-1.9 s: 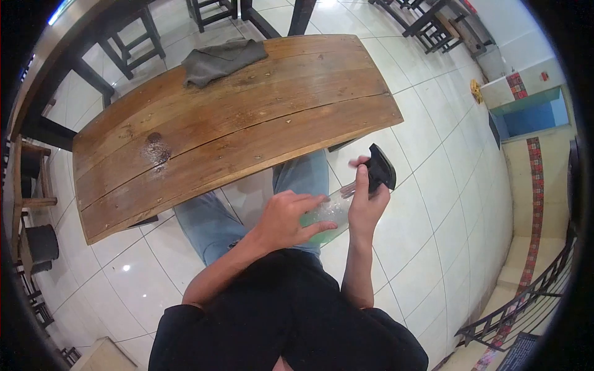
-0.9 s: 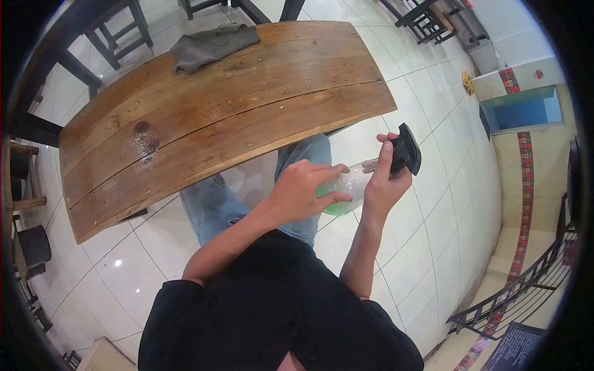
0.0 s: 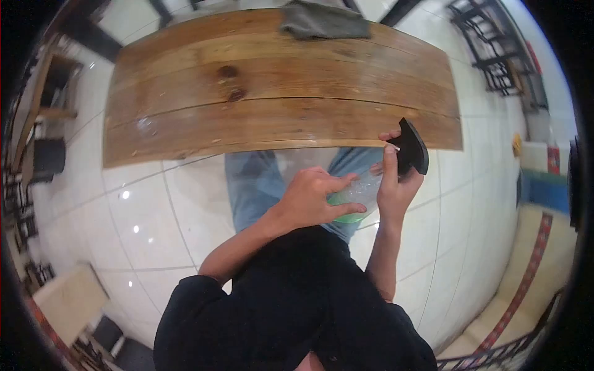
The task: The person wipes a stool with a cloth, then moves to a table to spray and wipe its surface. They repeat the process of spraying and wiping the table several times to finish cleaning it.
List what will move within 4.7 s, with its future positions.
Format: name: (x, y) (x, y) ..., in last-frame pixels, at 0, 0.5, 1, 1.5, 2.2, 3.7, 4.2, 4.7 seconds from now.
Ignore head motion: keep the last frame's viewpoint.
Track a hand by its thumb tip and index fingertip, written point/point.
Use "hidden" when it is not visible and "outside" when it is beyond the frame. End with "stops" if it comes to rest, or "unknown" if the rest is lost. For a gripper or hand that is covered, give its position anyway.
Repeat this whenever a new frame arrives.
clear spray bottle with black trigger: (364, 185) (245, 164) (176, 149) (104, 56) stops
gray cleaning cloth: (323, 21) (323, 21) (323, 21) (323, 21) (324, 19) (286, 59) (341, 72) (200, 39)
left hand: (356, 213)/(352, 178) (251, 199)/(226, 177) (183, 178)/(161, 163) (97, 72)/(88, 69) (102, 88)/(92, 87) (238, 38)/(236, 31) (304, 81)/(328, 67) (163, 78)/(180, 51)
right hand: (388, 144)/(397, 126) (205, 141)/(207, 127) (167, 163)/(162, 108) (112, 62)/(111, 45) (275, 6)/outside (319, 65)/(319, 56) (349, 110)/(356, 79) (192, 61)/(199, 35)

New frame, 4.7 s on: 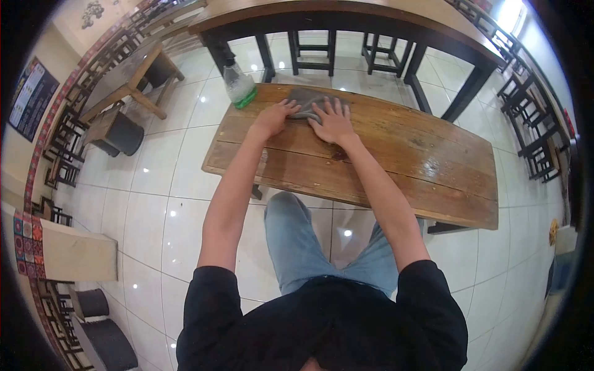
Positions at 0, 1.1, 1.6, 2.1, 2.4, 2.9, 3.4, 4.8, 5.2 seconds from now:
gray cleaning cloth: (313, 104) (394, 113) (396, 119) (288, 100) (317, 103) (437, 157) (298, 116) (351, 155) (233, 145)
left hand: (281, 123)/(300, 108) (384, 128)/(390, 114) (370, 129)/(390, 122) (259, 121)/(270, 104) (306, 120)/(311, 106) (423, 161)/(434, 158) (262, 135)/(283, 118) (313, 176)/(334, 162) (199, 183)/(211, 158)
right hand: (310, 120)/(317, 101) (410, 132)/(402, 110) (397, 140)/(413, 125) (291, 116)/(290, 94) (339, 114)/(330, 95) (448, 189)/(456, 172) (295, 136)/(299, 114) (346, 182)/(350, 155) (217, 166)/(216, 146)

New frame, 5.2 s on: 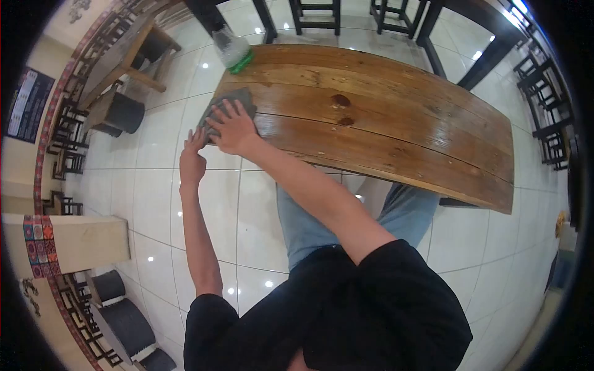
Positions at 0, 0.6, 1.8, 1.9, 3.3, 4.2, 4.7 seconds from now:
gray cleaning cloth: (228, 114) (371, 147) (401, 135) (404, 137) (447, 141) (482, 120) (476, 96)
left hand: (196, 157)/(206, 130) (353, 178)/(370, 157) (347, 126)/(342, 102) (343, 125)/(338, 102) (350, 129)/(346, 107) (351, 126)/(344, 108) (346, 124)/(342, 109)
right hand: (213, 138)/(211, 116) (388, 181)/(385, 154) (387, 154)/(389, 129) (394, 155)/(395, 131) (432, 150)/(434, 131) (473, 114)/(475, 102) (476, 102)/(473, 90)

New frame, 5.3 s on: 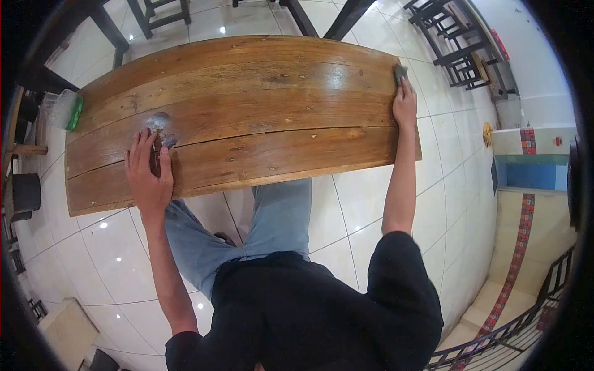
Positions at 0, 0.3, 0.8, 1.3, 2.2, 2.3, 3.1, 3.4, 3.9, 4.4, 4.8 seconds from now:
gray cleaning cloth: (401, 79) (416, 137) (374, 60) (255, 76) (262, 125) (263, 132) (356, 67) (239, 66) (233, 77) (149, 60) (100, 90)
left hand: (161, 149)/(154, 133) (166, 148)/(156, 132) (164, 149)/(151, 134) (161, 153)/(151, 137) (158, 152)/(151, 138) (157, 152)/(151, 138) (160, 150)/(151, 138) (157, 152)/(149, 140) (259, 101)/(236, 68) (160, 69)/(156, 50) (109, 90)/(97, 86)
right hand: (400, 88)/(403, 77) (407, 143)/(413, 131) (362, 57)/(364, 45) (251, 93)/(239, 75) (251, 152)/(244, 127) (257, 162)/(246, 138) (341, 61)/(346, 48) (220, 84)/(219, 63) (285, 124)/(292, 102) (292, 118)/(296, 102) (288, 119)/(289, 108)

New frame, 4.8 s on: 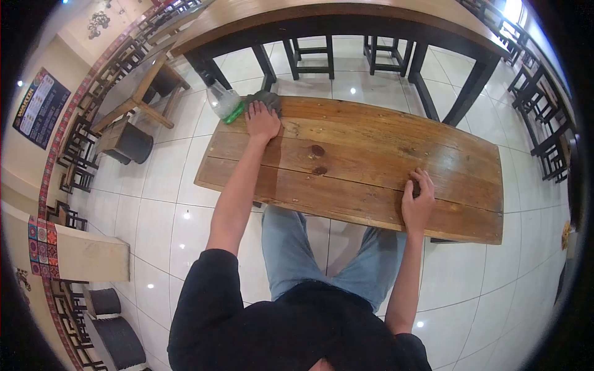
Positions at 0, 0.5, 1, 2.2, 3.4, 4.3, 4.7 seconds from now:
gray cleaning cloth: (264, 106) (358, 157) (229, 136) (337, 192) (404, 168) (452, 176) (444, 148)
left hand: (273, 110)/(260, 101) (361, 173)/(367, 155) (234, 149)/(233, 135) (303, 188)/(296, 166) (307, 186)/(301, 163) stops
right hand: (412, 182)/(414, 174) (414, 181)/(414, 174) (413, 181)/(413, 174) (342, 186)/(355, 165) (388, 170)/(397, 153) (442, 172)/(448, 157) (435, 141)/(437, 127)

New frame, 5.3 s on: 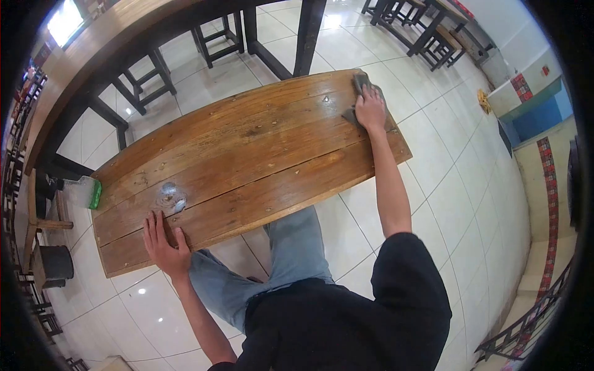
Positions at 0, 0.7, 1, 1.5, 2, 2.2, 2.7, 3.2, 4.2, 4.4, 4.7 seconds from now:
gray cleaning cloth: (366, 100) (349, 92) (257, 108) (382, 143) (320, 100) (265, 115) (378, 153) (330, 92) (195, 155) (190, 149) (144, 148)
left hand: (176, 229)/(160, 211) (174, 230)/(156, 212) (176, 230)/(158, 213) (176, 231)/(159, 214) (174, 232)/(156, 216) (174, 232)/(157, 217) (175, 231)/(158, 215) (173, 232)/(156, 217) (210, 164)/(191, 144) (200, 157)/(191, 137) (146, 158)/(140, 144)
right hand: (360, 96)/(366, 84) (336, 87)/(340, 75) (234, 113)/(232, 97) (378, 140)/(384, 121) (310, 95)/(316, 77) (250, 118)/(245, 98) (376, 154)/(372, 138) (320, 87)/(318, 77) (241, 176)/(238, 158) (243, 174)/(240, 157) (245, 171)/(241, 158)

